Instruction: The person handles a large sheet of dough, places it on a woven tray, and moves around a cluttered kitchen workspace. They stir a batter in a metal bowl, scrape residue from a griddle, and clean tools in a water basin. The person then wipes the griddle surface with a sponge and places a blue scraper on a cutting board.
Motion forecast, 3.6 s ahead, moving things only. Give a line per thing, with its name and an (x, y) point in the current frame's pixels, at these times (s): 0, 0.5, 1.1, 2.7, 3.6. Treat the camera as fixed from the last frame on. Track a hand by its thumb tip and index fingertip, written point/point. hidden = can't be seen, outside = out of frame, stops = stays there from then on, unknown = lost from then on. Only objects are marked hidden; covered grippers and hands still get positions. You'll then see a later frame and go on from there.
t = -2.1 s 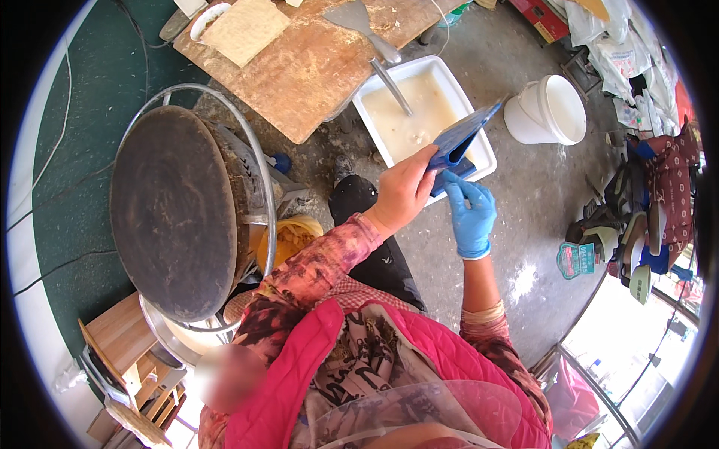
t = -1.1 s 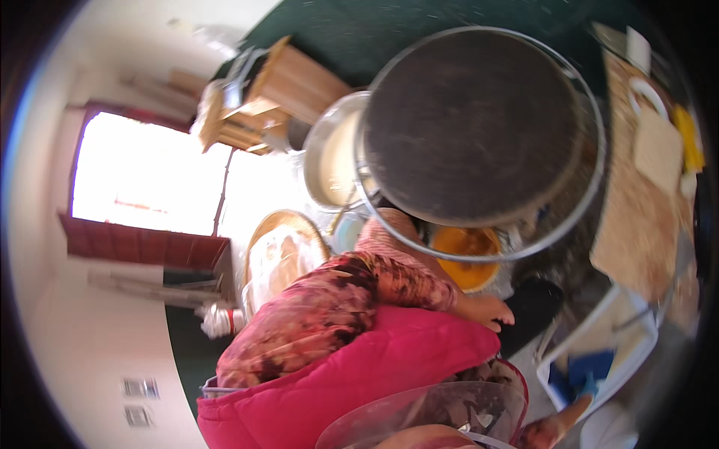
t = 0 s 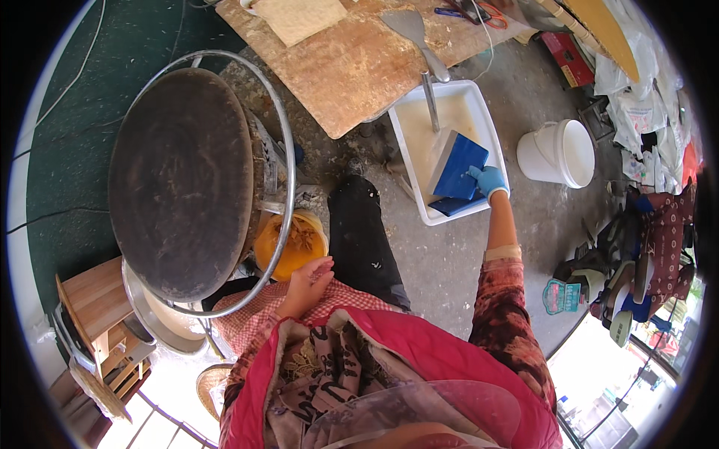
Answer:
large blue scraper with metal blade: (458, 166) (453, 168) (506, 136) (513, 153) (473, 176)
left hand: (331, 275)/(329, 259) (333, 273)/(331, 258) (340, 275)/(340, 258) (341, 278)/(341, 263) (343, 282)/(342, 265)
right hand: (468, 168)/(475, 176) (460, 167)/(465, 176) (511, 157)/(513, 159) (521, 171)/(519, 170) (484, 178)/(491, 169)

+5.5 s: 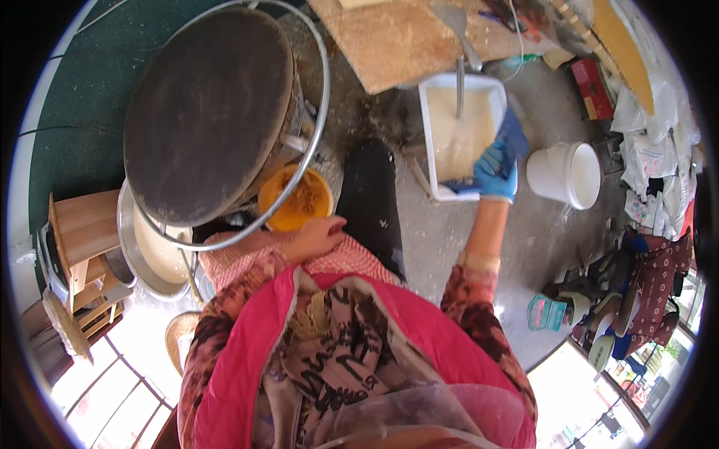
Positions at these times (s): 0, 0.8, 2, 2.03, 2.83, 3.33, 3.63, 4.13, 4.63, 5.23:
large blue scraper with metal blade: (511, 140) (518, 166) (470, 167) (476, 165) (578, 188) (481, 147) (482, 141) (479, 155) (485, 151) (471, 122)
left hand: (344, 236)/(344, 221) (346, 236)/(347, 221) (345, 237)/(344, 222) (344, 237)/(343, 222) (347, 236)/(347, 223) (346, 238)/(347, 224) (344, 237)/(343, 223) (343, 238)/(343, 223) (361, 216)/(365, 203) outside
right hand: (506, 146)/(503, 148) (513, 151)/(500, 146) (486, 143)/(474, 138) (482, 144)/(472, 138) (572, 174)/(561, 155) (496, 147)/(478, 137) (487, 164)/(505, 158) (495, 172)/(508, 165) (499, 150)/(499, 149) (493, 123)/(478, 118)

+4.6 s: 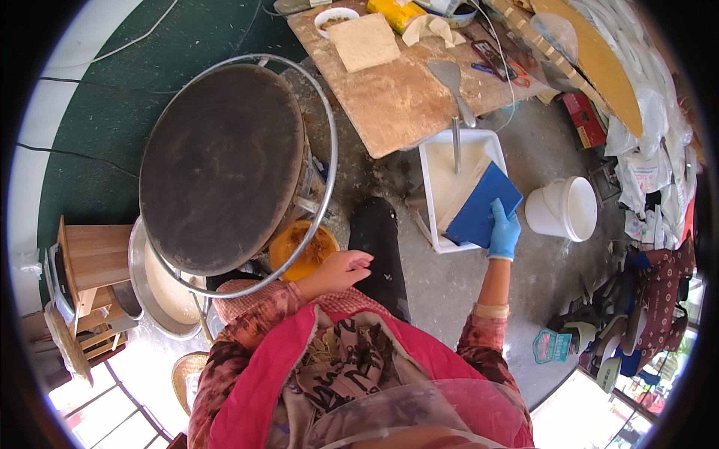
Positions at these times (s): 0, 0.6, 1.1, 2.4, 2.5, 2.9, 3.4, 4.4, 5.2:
large blue scraper with metal blade: (481, 204) (466, 181) (458, 226) (398, 206) (373, 223) (379, 166) (426, 51) (426, 81) (426, 81)
beige paper tissue: hidden outside hidden (327, 239) (324, 227) (361, 145) (395, 77) (407, 62) (407, 62)
left hand: (368, 272)/(371, 259) (378, 58)/(382, 40) outside (318, 245)/(308, 241) (322, 245)/(316, 225) (335, 239)/(325, 221) (296, 308)/(292, 297) (252, 349)/(249, 345) (222, 336)/(220, 339)
right hand: (494, 202)/(494, 201) (487, 178)/(473, 174) (476, 222)/(468, 220) (413, 197)/(400, 189) (388, 207)/(371, 200) (400, 149)/(391, 146) (446, 35)/(440, 45) (404, 267)/(395, 246) (480, 141)/(469, 145)

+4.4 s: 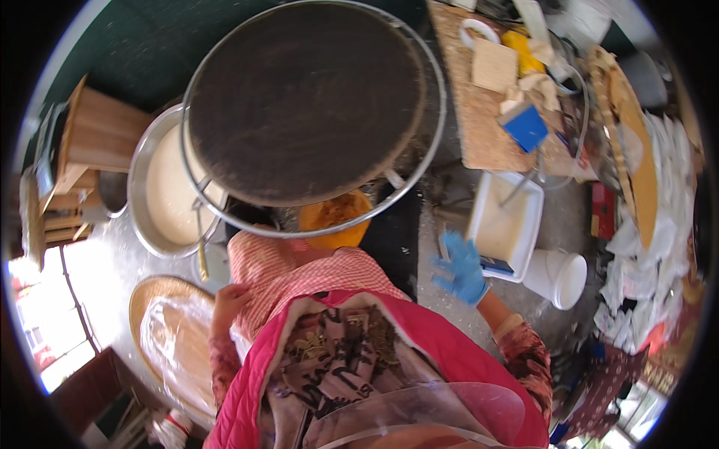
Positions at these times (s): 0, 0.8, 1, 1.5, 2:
metal ladle with yellowish handle: (200, 240) (198, 231) (200, 233) (200, 223) (203, 221)
wooden batter spreader with metal handle: (515, 191) (520, 190) (521, 192) (503, 225) (507, 230)
left hand: (250, 296)/(248, 289) (206, 267)/(203, 269) (207, 264)/(206, 268) (210, 254)/(208, 258) (214, 239)/(218, 244)
right hand: (443, 269)/(443, 247) (531, 192)/(518, 190) (531, 186)/(512, 183) (514, 238)/(509, 227) (500, 253)/(493, 250)

